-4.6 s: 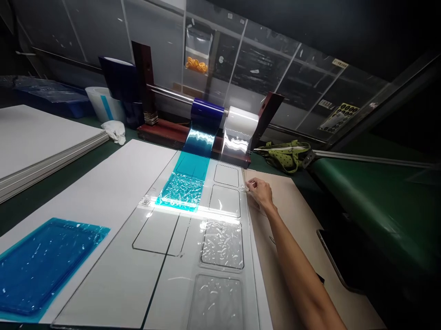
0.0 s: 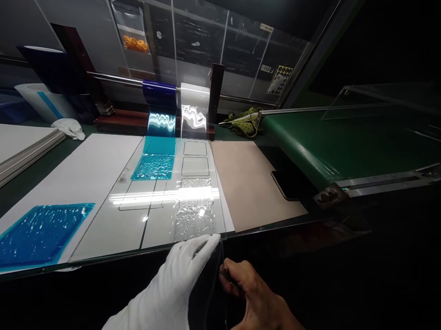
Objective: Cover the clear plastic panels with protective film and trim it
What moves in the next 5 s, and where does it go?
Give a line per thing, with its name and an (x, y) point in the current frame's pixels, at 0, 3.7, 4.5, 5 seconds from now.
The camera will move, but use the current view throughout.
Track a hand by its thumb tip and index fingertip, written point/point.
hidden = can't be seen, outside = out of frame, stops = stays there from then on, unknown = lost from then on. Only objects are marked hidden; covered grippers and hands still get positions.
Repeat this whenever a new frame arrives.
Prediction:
clear plastic panel: (210, 284) hidden (173, 230) hidden
slim craft knife: (228, 275) (254, 197) stops
right hand: outside/(231, 295) (312, 238)/(323, 233) (193, 238)/(201, 192) unknown

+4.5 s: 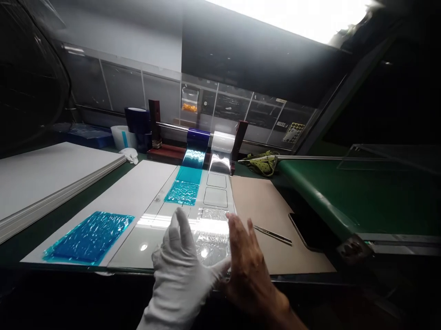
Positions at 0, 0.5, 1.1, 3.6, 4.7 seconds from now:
clear plastic panel: (207, 247) (267, 169) (283, 168) (215, 196) (215, 196)
blue film-covered panel: (183, 192) (183, 192) (183, 192) (183, 198) (155, 246)
left hand: (223, 249)/(177, 209) (247, 210)/(225, 171) (239, 217)/(222, 160) (178, 176)/(174, 177) (145, 233)/(129, 235)
right hand: (218, 261)/(234, 218) (282, 186)/(364, 102) unknown

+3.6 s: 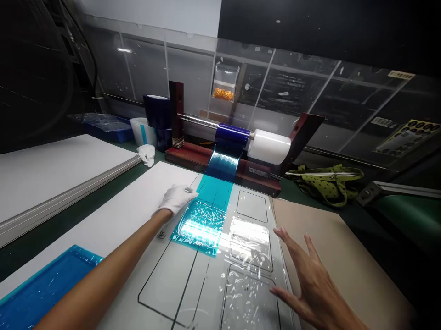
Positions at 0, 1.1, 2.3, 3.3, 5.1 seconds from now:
blue film-covered panel: (201, 225) outside outside stops
left hand: (198, 193)/(192, 192) outside outside outside (177, 235)/(179, 232)
right hand: (274, 279)/(283, 233) outside outside outside unknown

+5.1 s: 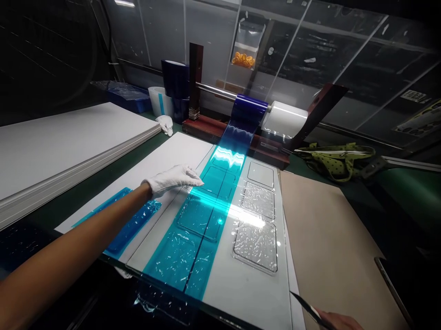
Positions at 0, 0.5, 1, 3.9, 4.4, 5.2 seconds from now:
slim craft knife: hidden (278, 215) (293, 217) (234, 256) (178, 230) hidden
left hand: (204, 182)/(203, 183) (232, 213)/(235, 206) unknown

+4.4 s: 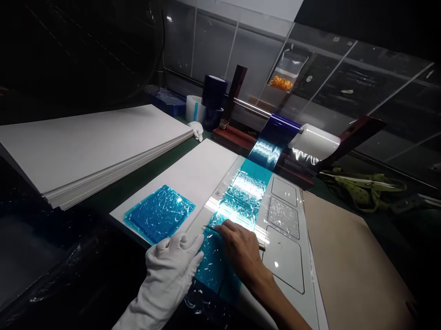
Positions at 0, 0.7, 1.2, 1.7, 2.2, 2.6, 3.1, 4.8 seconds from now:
clear plastic panel with film: (233, 215) (233, 215) (233, 215) (233, 215) (233, 215) (233, 215) (233, 215) (168, 214)
blue film-covered panel: (215, 261) (215, 269) (167, 216) (160, 212) (161, 212) (161, 212) (161, 212) hidden
slim craft knife: (227, 235) hidden hidden hidden hidden (249, 201) (287, 225) hidden
left hand: (196, 250)/(198, 237) (196, 280)/(174, 308) (141, 214)/(144, 210) (143, 202)/(143, 203) (182, 203)/(179, 192) (224, 204)/(220, 201) (223, 204)/(221, 201) (156, 203)/(156, 196)

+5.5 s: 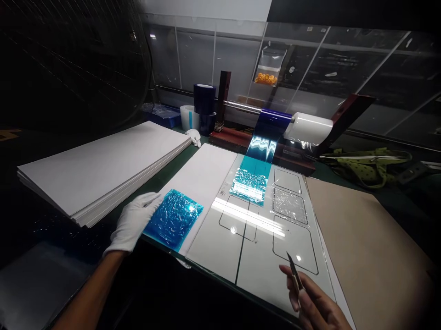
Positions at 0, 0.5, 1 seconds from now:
slim craft knife: hidden (340, 254) (333, 238)
left hand: (166, 198)/(160, 193) (268, 219)/(265, 192) (302, 222)/(298, 209)

